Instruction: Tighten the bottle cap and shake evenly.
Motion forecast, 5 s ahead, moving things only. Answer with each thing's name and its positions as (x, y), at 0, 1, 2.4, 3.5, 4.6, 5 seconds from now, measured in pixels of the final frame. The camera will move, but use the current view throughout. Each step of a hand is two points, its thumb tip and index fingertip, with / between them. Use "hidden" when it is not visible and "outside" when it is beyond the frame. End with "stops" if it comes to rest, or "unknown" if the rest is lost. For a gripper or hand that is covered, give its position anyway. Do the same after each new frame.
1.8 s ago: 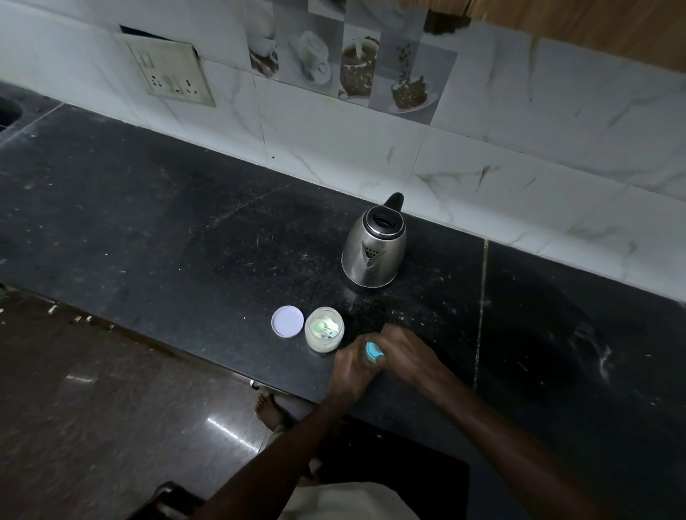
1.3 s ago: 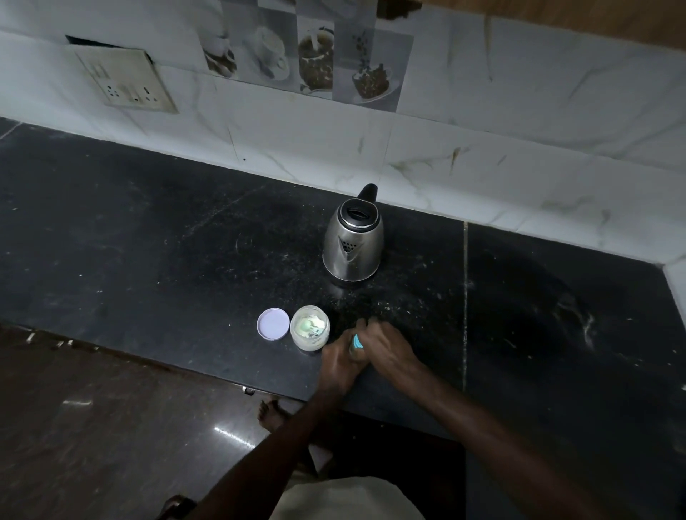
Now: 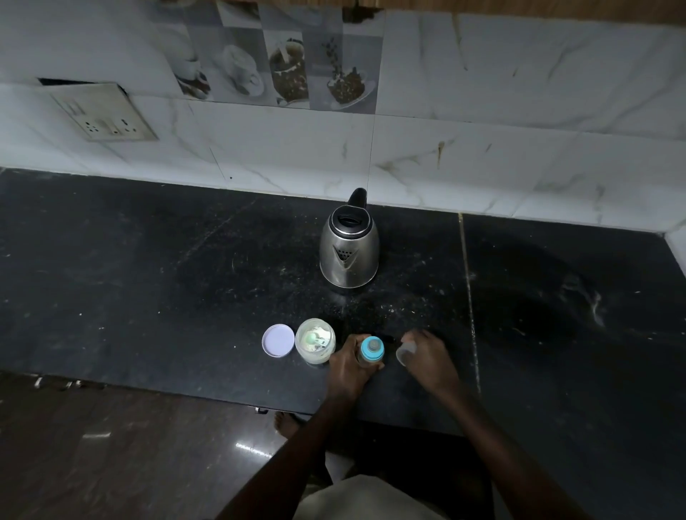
baby bottle with blue collar: (371, 352) (368, 355) (406, 318) (434, 279) (451, 253) (377, 324)
clear plastic bottle cap: (405, 353) (367, 348) (417, 282) (467, 249) (496, 215) (398, 289)
left hand: (383, 366)/(370, 342) (380, 360)/(369, 343) (356, 311)/(383, 326) (359, 298)/(393, 307) (339, 296)/(384, 302) (337, 293)/(381, 300)
right hand: (402, 355)/(403, 344) (381, 359)/(364, 337) (392, 323)/(420, 260) (420, 292)/(477, 231) (439, 261)/(516, 206) (366, 335)/(409, 274)

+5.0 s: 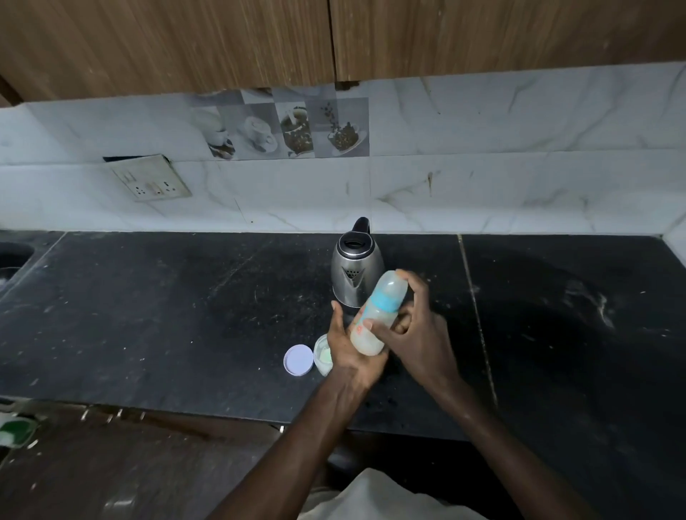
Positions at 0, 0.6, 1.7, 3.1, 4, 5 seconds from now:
baby bottle with blue collar: (377, 315) (390, 313) (430, 260) (445, 260) (457, 272) (405, 298)
clear plastic bottle cap: (392, 284) (395, 279) (454, 229) (487, 244) (497, 259) (431, 272)
left hand: (345, 299)/(385, 305) (361, 300)/(397, 307) (356, 302)/(391, 311) (344, 295)/(382, 301) (344, 290)/(382, 295) (353, 291)/(388, 297)
right hand: (369, 326)/(400, 271) (381, 324)/(399, 252) (419, 268)/(469, 210) (416, 271)/(482, 233) (433, 277)/(493, 251) (390, 305)/(438, 259)

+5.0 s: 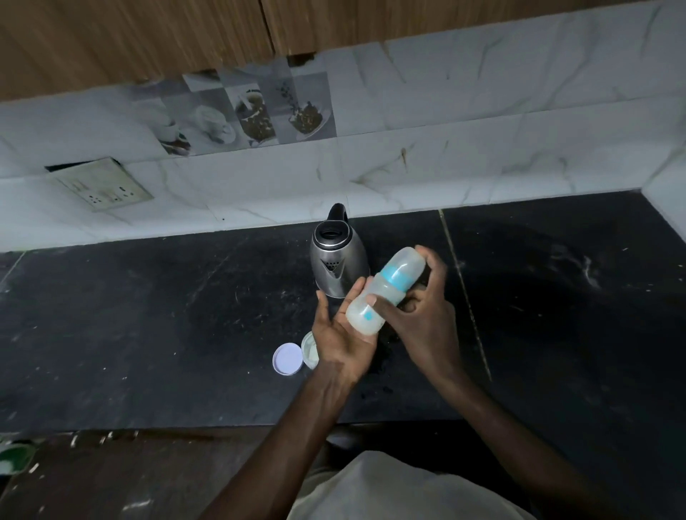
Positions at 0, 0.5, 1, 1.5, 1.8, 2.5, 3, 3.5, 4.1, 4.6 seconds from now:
baby bottle with blue collar: (384, 293) (362, 307) (372, 284) (370, 313) (459, 215) (366, 312) (361, 310) (428, 241) (419, 262) (391, 268)
clear plastic bottle cap: (408, 262) (369, 270) (397, 247) (379, 277) (513, 187) (378, 274) (379, 276) (468, 218) (456, 239) (412, 232)
left hand: (331, 287)/(369, 288) (346, 291)/(375, 294) (327, 287)/(367, 287) (340, 287)/(381, 287) (325, 289)/(365, 288) (337, 292)/(379, 295) (333, 287)/(368, 288) (335, 297)/(371, 297) (337, 288)/(370, 288) (342, 280)/(377, 280)
right hand: (368, 302)/(415, 247) (363, 332)/(372, 250) (373, 306)/(412, 229) (365, 332)/(378, 259) (432, 233)/(517, 179) (364, 326)/(374, 257) (351, 315)/(383, 259) (408, 248)/(466, 209) (403, 259)/(458, 229) (379, 265)/(413, 219)

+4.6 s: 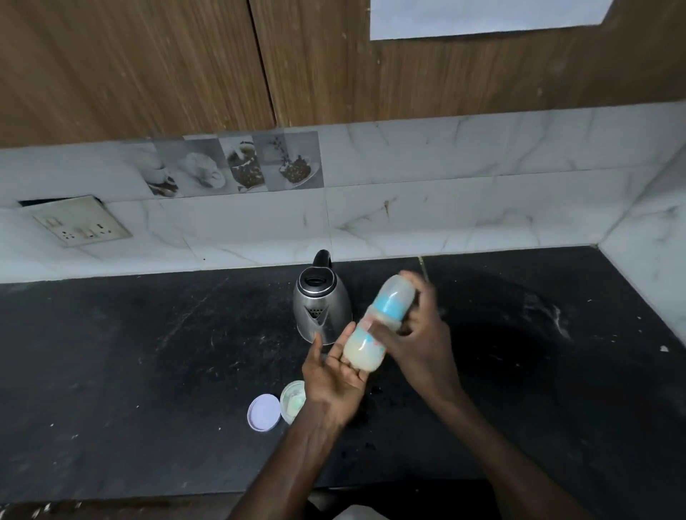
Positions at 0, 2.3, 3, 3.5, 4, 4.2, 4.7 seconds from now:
baby bottle with blue collar: (378, 325) hidden (368, 358) (380, 342) (348, 361) (366, 336) (387, 319)
clear plastic bottle cap: (399, 289) hidden (389, 322) (412, 312) (369, 328) (380, 302) (422, 294)

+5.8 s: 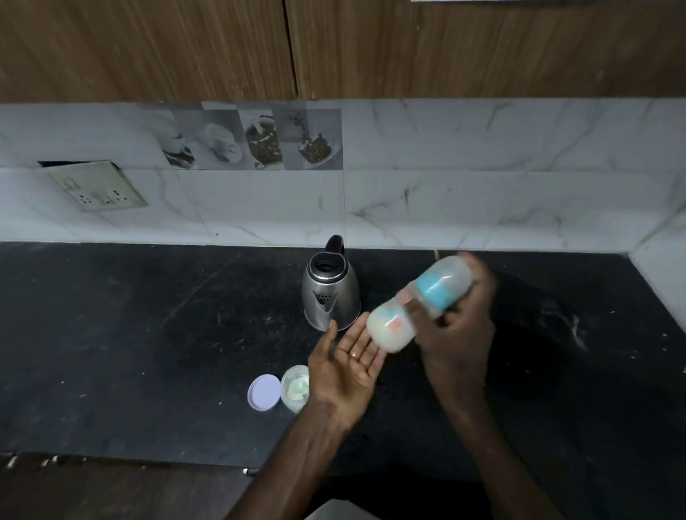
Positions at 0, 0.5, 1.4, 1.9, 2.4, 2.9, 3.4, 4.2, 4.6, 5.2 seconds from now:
baby bottle with blue collar: (416, 306) (383, 339) (353, 362) (338, 359) (410, 344) (379, 342) (339, 347) (336, 351) (325, 359) (317, 361)
clear plastic bottle cap: (453, 274) (406, 302) (374, 327) (366, 328) (460, 339) (424, 334) (374, 319) (370, 322) (353, 325) (347, 327)
left hand: (344, 325)/(373, 323) (342, 320)/(372, 317) (327, 338)/(355, 335) (317, 342)/(346, 337) (334, 347)/(368, 351) (312, 330)/(348, 330) (287, 322)/(323, 321) (304, 326)/(339, 328) (308, 329)/(341, 331) (303, 329)/(335, 332)
right hand: (409, 290)/(465, 259) (377, 324)/(415, 284) (344, 381)/(373, 304) (324, 372)/(369, 308) (391, 343)/(458, 322) (365, 337)/(424, 315) (336, 335)/(389, 306) (333, 337)/(383, 307) (321, 346)/(367, 308) (319, 342)/(357, 314)

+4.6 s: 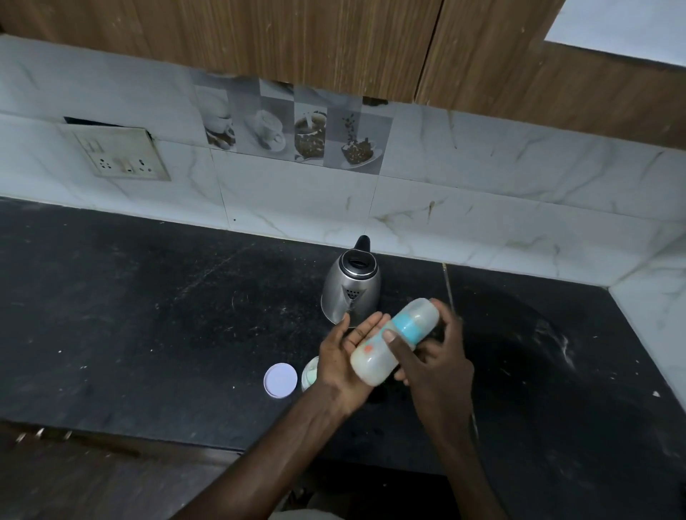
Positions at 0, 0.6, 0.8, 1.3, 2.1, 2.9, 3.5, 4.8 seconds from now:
baby bottle with blue collar: (392, 343) (384, 345) (401, 329) (400, 321) (380, 321) (409, 311) (392, 325) (408, 324)
clear plastic bottle cap: (422, 314) (415, 316) (439, 311) (436, 302) (413, 298) (444, 293) (424, 302) (444, 302)
left hand: (358, 318)/(385, 323) (352, 317)/(380, 323) (349, 312)/(377, 318) (340, 304)/(368, 308) (334, 303)/(361, 307) (343, 302)/(369, 305) (356, 301)/(382, 305) (354, 306)/(378, 310)
right hand: (393, 330)/(435, 301) (389, 327)/(423, 305) (403, 316)/(444, 299) (399, 310)/(445, 291) (384, 308)/(425, 288) (417, 295)/(451, 286) (396, 309)/(432, 294) (411, 304)/(445, 295)

